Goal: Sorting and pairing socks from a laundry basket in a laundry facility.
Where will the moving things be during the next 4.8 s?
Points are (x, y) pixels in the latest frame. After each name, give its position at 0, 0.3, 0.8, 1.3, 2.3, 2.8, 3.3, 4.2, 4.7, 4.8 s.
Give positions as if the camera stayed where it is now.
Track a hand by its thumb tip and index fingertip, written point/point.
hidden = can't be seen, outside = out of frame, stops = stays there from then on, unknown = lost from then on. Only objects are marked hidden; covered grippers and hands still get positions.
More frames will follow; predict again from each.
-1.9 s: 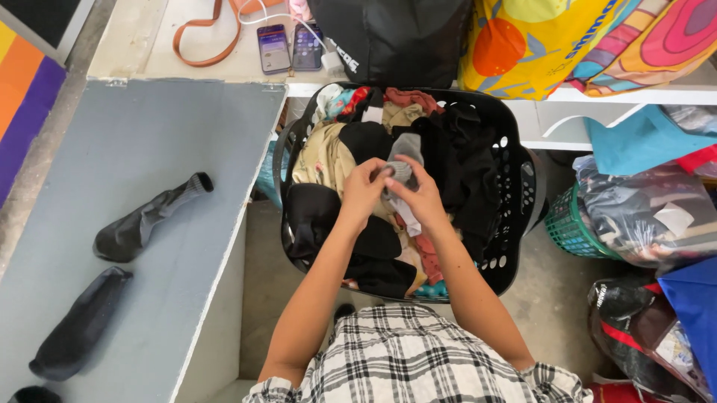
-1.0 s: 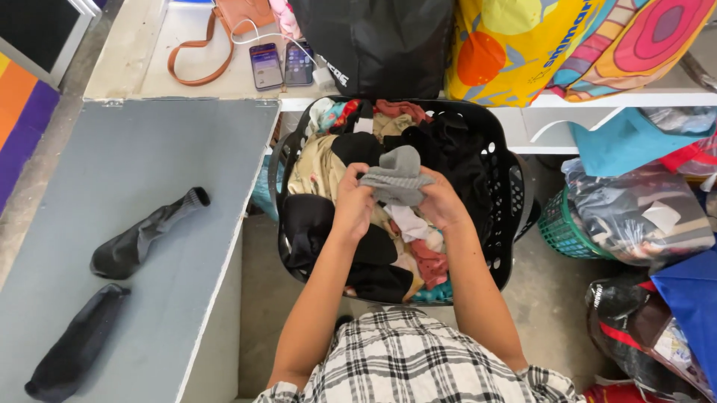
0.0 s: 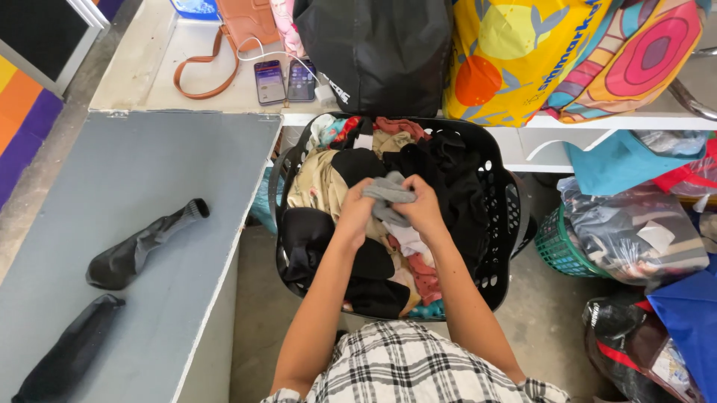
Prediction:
gray sock: (389, 195) (397, 192) (384, 197) (385, 208) (373, 192) (377, 192) (383, 170) (377, 170) stops
black sock: (373, 260) (373, 260) (373, 260) (373, 260) (373, 260) (373, 260) (373, 260) (392, 187) (380, 198) (384, 199)
left hand: (375, 189)/(380, 187) (397, 213)/(396, 203) (365, 196)/(360, 182) (381, 175)/(388, 188) (314, 153)/(324, 159) (301, 160)/(316, 164) (320, 151)/(310, 142) (383, 164)/(393, 162) (322, 170)/(314, 160) (349, 166)/(353, 168)
right hand: (388, 204)/(399, 193) (409, 194)/(410, 173) (392, 212)/(395, 200) (403, 211)/(392, 195) (423, 199)/(419, 188) (440, 190)/(441, 182) (448, 173)/(442, 163) (420, 198)/(393, 183) (412, 198)/(420, 179) (411, 201)/(419, 182)

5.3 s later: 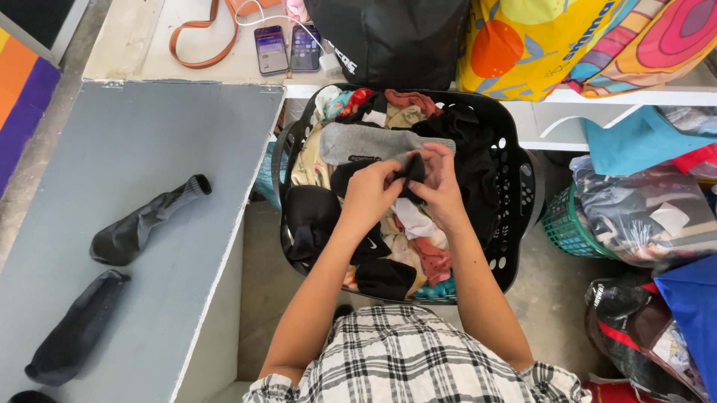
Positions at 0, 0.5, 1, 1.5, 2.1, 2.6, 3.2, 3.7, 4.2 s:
black sock: (394, 174) (388, 173) (391, 184) (404, 184) (399, 180) (396, 183) (405, 189) (398, 196) (384, 179)
left hand: (405, 187)/(404, 175) (376, 171)/(383, 163) (388, 178)/(399, 176) (395, 184)/(401, 181) (399, 206)/(397, 186) (388, 181)/(390, 177) (409, 196)/(410, 200) (405, 168)/(405, 175) (357, 145)/(356, 152)
right hand: (411, 189)/(422, 145) (415, 173)/(412, 168) (409, 176)/(415, 180) (415, 175)/(421, 170) (412, 176)/(416, 155) (398, 178)/(405, 178) (415, 182)/(412, 167) (407, 209)/(395, 186) (407, 185)/(392, 171)

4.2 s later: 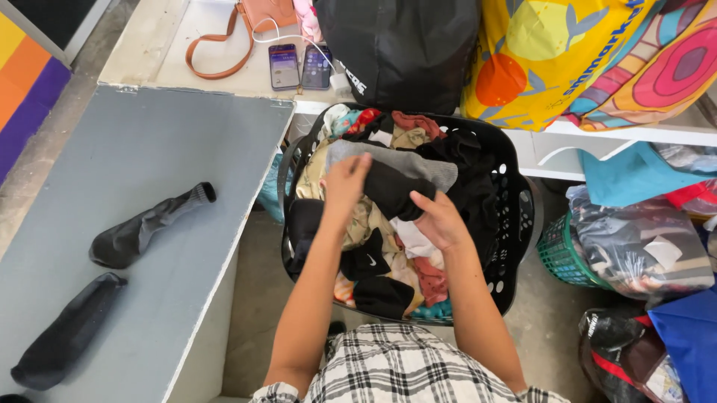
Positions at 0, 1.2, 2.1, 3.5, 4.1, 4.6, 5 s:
black sock: (392, 188) (363, 156) stops
black sock: hidden (396, 188) (387, 195) (384, 193) (390, 209) (389, 203) (408, 204)
left hand: (367, 155)/(365, 162) (313, 223)/(308, 211) (373, 185)/(379, 182) (374, 196)/(367, 191) (361, 185)/(380, 194) (383, 207)/(378, 204) (366, 182)/(371, 178)
right hand: (413, 196)/(399, 181) (405, 180)/(406, 177) (403, 186)/(399, 182) (399, 207)/(402, 200) (415, 193)/(413, 183) (393, 204)/(402, 191) (421, 188)/(414, 191)

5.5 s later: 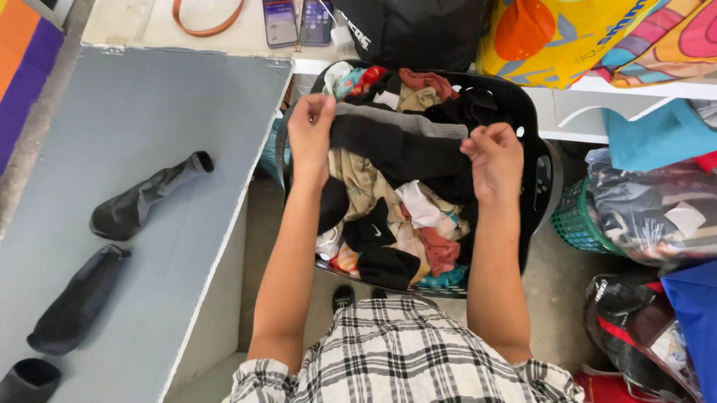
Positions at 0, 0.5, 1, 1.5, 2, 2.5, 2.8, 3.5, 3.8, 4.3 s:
black sock: (394, 147) (389, 143) (408, 126) stops
black sock with white swoosh: (370, 228) (370, 228) (379, 221) (387, 190) (431, 118) (428, 111) stops
black sock: (388, 266) (388, 266) (388, 266) (388, 266) (388, 266) (408, 216) (402, 181) (410, 165) (391, 166) (393, 160)
left hand: (332, 101)/(331, 102) (358, 128)/(352, 128) (382, 222)/(376, 205) (394, 181)/(389, 181) (379, 146)/(366, 135) (399, 211)/(405, 200) (387, 170)/(398, 160) (405, 185)/(408, 163) (381, 168)/(384, 167) (370, 155)/(368, 147)
right hand: (475, 131)/(486, 131) (397, 153)/(391, 136) (414, 146)/(419, 109) (381, 213)/(387, 168) (423, 141)/(472, 94) (420, 142)/(435, 118) (414, 177)/(405, 163) (424, 152)/(429, 142) (391, 174)/(400, 160) (408, 164)/(419, 148)

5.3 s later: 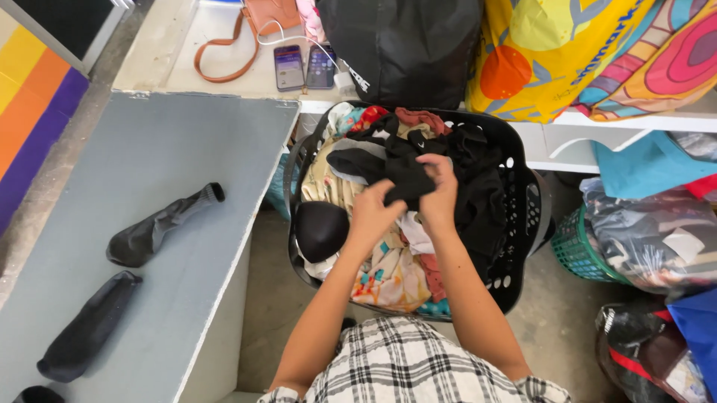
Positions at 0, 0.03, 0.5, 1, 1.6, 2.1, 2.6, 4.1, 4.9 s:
gray sock: (365, 148) (365, 148) (365, 148) (365, 148) (374, 152) (380, 154) (373, 197) (326, 217) (326, 217)
black sock: (358, 162) (358, 162) (358, 162) (358, 162) (374, 166) (382, 168) (368, 216) (343, 227) hidden
black sock: hidden hidden hidden hidden hidden (410, 166) (378, 230) hidden hidden
black sock with white swoosh: (421, 143) (421, 143) (421, 143) (421, 143) (421, 143) (428, 150) (389, 234) (402, 243) (402, 243)
black sock: (408, 179) (404, 183) (401, 199) (402, 184) (406, 173) (412, 188) (393, 257) (396, 287) (396, 287)
black sock: hidden hidden hidden hidden hidden hidden hidden (447, 193) (418, 189)
left hand: (399, 203)/(397, 191) (392, 198)/(390, 185) (401, 206)/(409, 197) (388, 174)/(401, 165) (348, 148)/(347, 148) (381, 179)/(364, 159) (364, 206)/(361, 197) (431, 190)/(433, 177) (397, 181)/(405, 180)
right hand: (413, 178)/(420, 162) (410, 180)/(416, 165) (411, 183)/(410, 172) (421, 200)/(401, 175) (455, 173)/(460, 177) (425, 196)/(452, 151) (392, 240)/(394, 206) (463, 196)/(463, 184) (447, 176)/(459, 168)

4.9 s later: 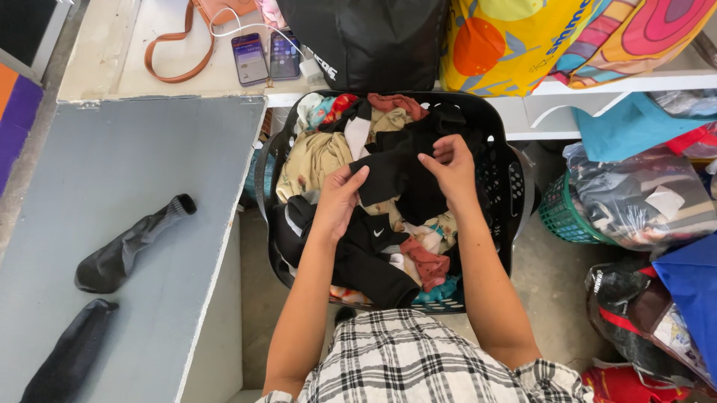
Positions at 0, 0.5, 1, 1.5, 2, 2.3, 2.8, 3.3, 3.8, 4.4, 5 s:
black sock: (390, 176) (378, 178) (376, 172) (375, 178) (371, 173) (388, 175) (395, 181) (368, 194) (378, 179) (346, 182) (371, 226)
left hand: (365, 171)/(374, 168) (369, 178)/(377, 164) (369, 183)/(364, 174) (361, 171)/(368, 172) (356, 174)/(364, 166) (391, 194)/(390, 186) (397, 197)/(396, 197) (363, 186)/(364, 167) (352, 166)/(365, 172) (246, 168)/(261, 164) (340, 170)/(328, 157)
right hand: (419, 158)/(430, 148) (372, 185)/(381, 178) (388, 169)/(396, 183) (382, 182)/(382, 179) (383, 183)/(395, 174) (400, 171)/(404, 149) (401, 167)/(408, 156) (385, 193)/(372, 186) (405, 186)/(375, 173) (421, 175)/(415, 174) (440, 170)/(450, 151)

